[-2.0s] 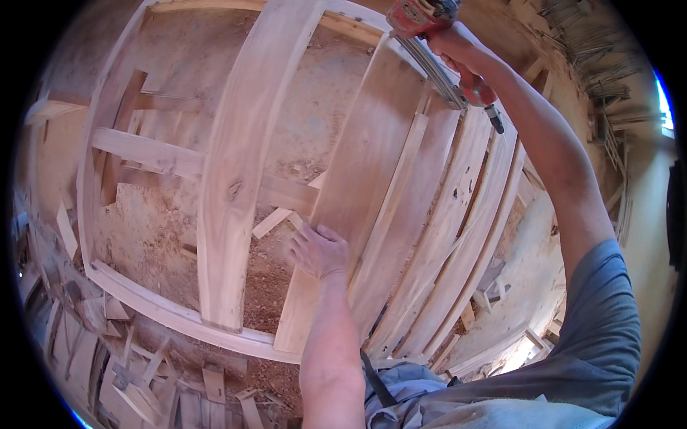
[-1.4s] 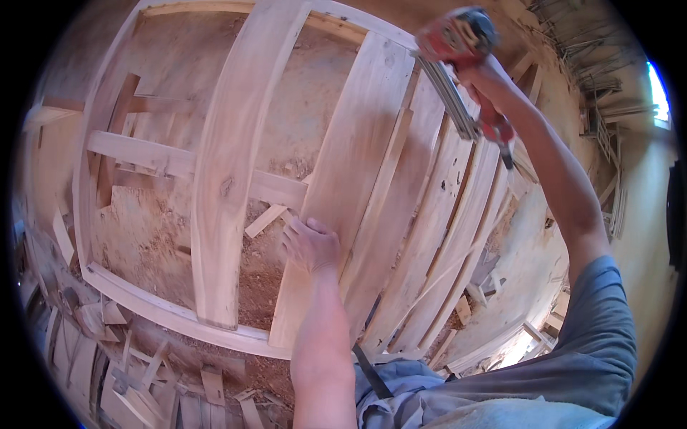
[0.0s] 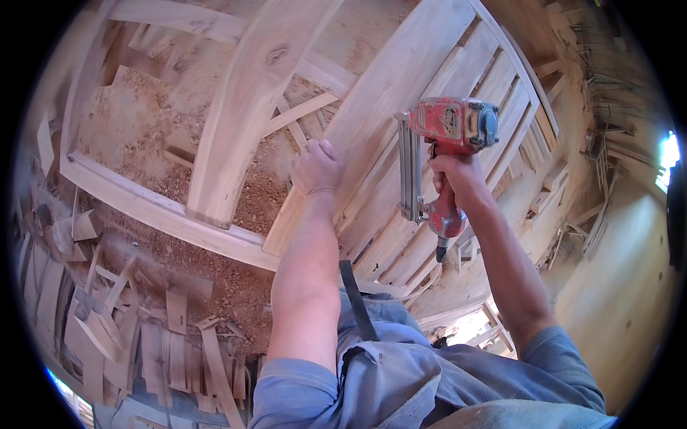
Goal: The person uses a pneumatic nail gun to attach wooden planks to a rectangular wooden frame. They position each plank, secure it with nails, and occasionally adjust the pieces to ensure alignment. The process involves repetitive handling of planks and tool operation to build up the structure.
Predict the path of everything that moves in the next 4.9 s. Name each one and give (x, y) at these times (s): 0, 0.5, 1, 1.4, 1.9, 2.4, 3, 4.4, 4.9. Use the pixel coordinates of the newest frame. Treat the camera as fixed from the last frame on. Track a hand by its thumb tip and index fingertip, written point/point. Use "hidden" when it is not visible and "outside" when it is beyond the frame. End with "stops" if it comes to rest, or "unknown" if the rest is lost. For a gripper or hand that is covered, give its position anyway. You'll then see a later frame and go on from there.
red pneumatic nail gun: (442, 150) (437, 148) (438, 206) (381, 285) (339, 302) (327, 309) (318, 310) (303, 315) (310, 303)
left hand: (325, 143)/(318, 150) (322, 145)/(315, 150) (318, 140)/(308, 146) (324, 131)/(303, 138) (339, 135)/(309, 138) (345, 140)/(317, 134) (340, 141)/(310, 129) (328, 159)/(308, 149) (329, 160)/(310, 151)
right hand: (434, 163)/(435, 159) (421, 162)/(425, 163) (422, 213)/(423, 208) (371, 299)/(369, 295) (328, 314)/(327, 315) (317, 316)/(319, 321) (303, 320)/(302, 320) (287, 324)/(287, 330) (298, 313)/(298, 311)

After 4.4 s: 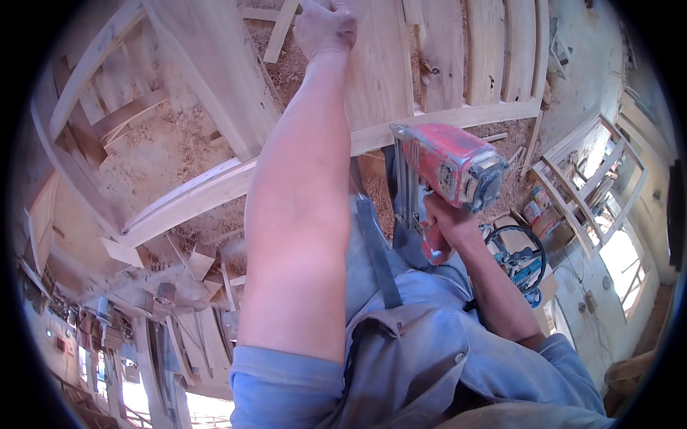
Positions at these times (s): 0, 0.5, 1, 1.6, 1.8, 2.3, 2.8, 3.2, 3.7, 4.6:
red pneumatic nail gun: (442, 180) (443, 160) (428, 166) (502, 126) (539, 59) (491, 10) (501, 9) stops
wide plank with dark knot: (209, 64) (209, 64) (209, 64) (209, 64) (209, 64) (209, 64) (209, 64) (209, 64) outside outside
thin wooden spacer strip: (412, 13) (412, 13) (412, 13) (412, 13) (412, 13) (412, 13) outside outside outside outside
left hand: outside/(310, 5) outside/(314, 4) outside/(317, 2) outside/(312, 6) (332, 13)/(329, 29) (340, 72)/(314, 74) outside (473, 39)/outside (173, 45)/(169, 61) (200, 49)/(212, 69)
right hand: (429, 203)/(433, 212) (436, 182)/(434, 179) (440, 187)/(441, 155) (492, 147)/(497, 124) (533, 73)/(534, 57) (493, 36)/(510, 9) (454, 23)/(449, 1) outside outside outside

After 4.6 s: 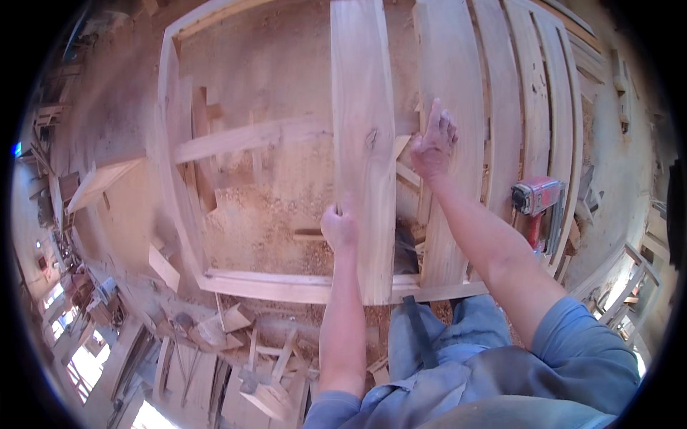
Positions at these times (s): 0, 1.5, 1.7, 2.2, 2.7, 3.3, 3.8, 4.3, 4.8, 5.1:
wide plank with dark knot: (363, 139) (332, 134) (354, 127) (380, 123) (379, 118) (390, 131) (394, 191) (387, 140) (394, 124) (379, 121)
thin wooden spacer strip: (423, 123) (426, 108) (428, 101) (423, 101) (421, 101) (430, 127) (430, 183) (424, 149) (425, 123) (425, 123)
left hand: (346, 196)/(346, 211) (306, 193)/(301, 215) (333, 191)/(333, 213) (358, 177)/(360, 196) (364, 172)/(365, 192) (392, 168)/(366, 166) (398, 168)/(368, 167) (394, 167)/(363, 166) (369, 128)/(330, 122) (372, 101)/(344, 104)
right hand: (421, 137)/(440, 103) (423, 138)/(440, 104) (424, 139)/(439, 104) (417, 132)/(438, 102) (417, 134)/(436, 104) (421, 134)/(439, 106) (419, 135)/(429, 120) (417, 161)/(439, 133) (470, 166)/(474, 146) (530, 218)/(532, 203)

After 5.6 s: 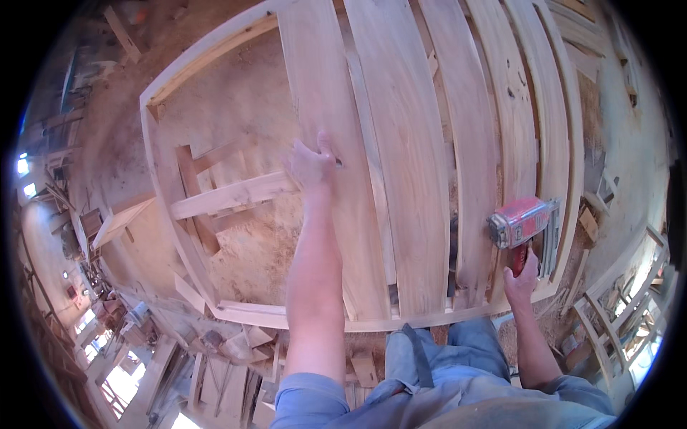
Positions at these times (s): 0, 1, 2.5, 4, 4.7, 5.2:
red pneumatic nail gun: (525, 232) outside outside outside outside outside
wide plank with dark knot: (333, 150) (343, 134) (351, 126) (349, 120) stops
left hand: (321, 137)/(295, 141) (348, 152)/(323, 140) stops
right hand: (512, 269)/(526, 251) outside outside (310, 2)/(317, 2) outside outside

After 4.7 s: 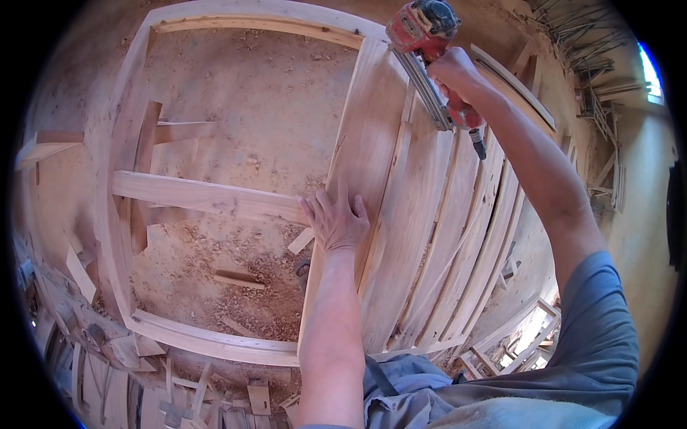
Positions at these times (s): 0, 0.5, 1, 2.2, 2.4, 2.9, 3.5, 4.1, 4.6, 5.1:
red pneumatic nail gun: (432, 59) (431, 59) (472, 234) (402, 360) (369, 379) (357, 386) (332, 389) (353, 385) (339, 385) (339, 393)
wide plank with dark knot: (361, 172) (360, 171) (354, 176) (322, 272) (321, 277) (325, 286) (327, 289) stops
left hand: (356, 200)/(339, 178) (356, 200)/(338, 179) (355, 197)/(336, 177) (317, 281)/(291, 277) (318, 283)/(293, 276) (325, 289)/(304, 280) stops
right hand: (432, 72)/(433, 76) (430, 70)/(433, 74) (468, 252)/(466, 235) (392, 371)/(401, 356) (358, 396)/(370, 379) (345, 398)/(345, 398) (327, 398)/(337, 388) (341, 398)/(346, 388) (326, 398)/(334, 387) (323, 405)/(334, 392)

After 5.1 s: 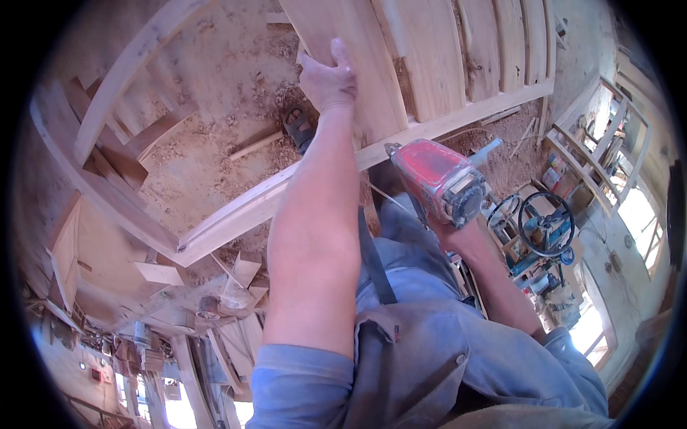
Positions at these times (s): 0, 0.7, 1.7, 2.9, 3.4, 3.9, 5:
red pneumatic nail gun: (437, 186) (406, 189) (429, 13) outside outside outside (459, 10)
wide plank with dark knot: (346, 48) (349, 53) outside outside outside outside outside
thin wooden spacer strip: (391, 28) (391, 28) (391, 28) (391, 28) (391, 28) (391, 28) outside
left hand: (340, 40)/(314, 50) (342, 40)/(314, 48) (334, 48)/(324, 57) (334, 49)/(327, 60) (331, 46)/(324, 59) (320, 48)/(310, 59) outside/(339, 4)
right hand: (422, 213)/(430, 188) (400, 218)/(405, 195) (433, 51)/(422, 31) outside outside outside (482, 187)/(481, 182)

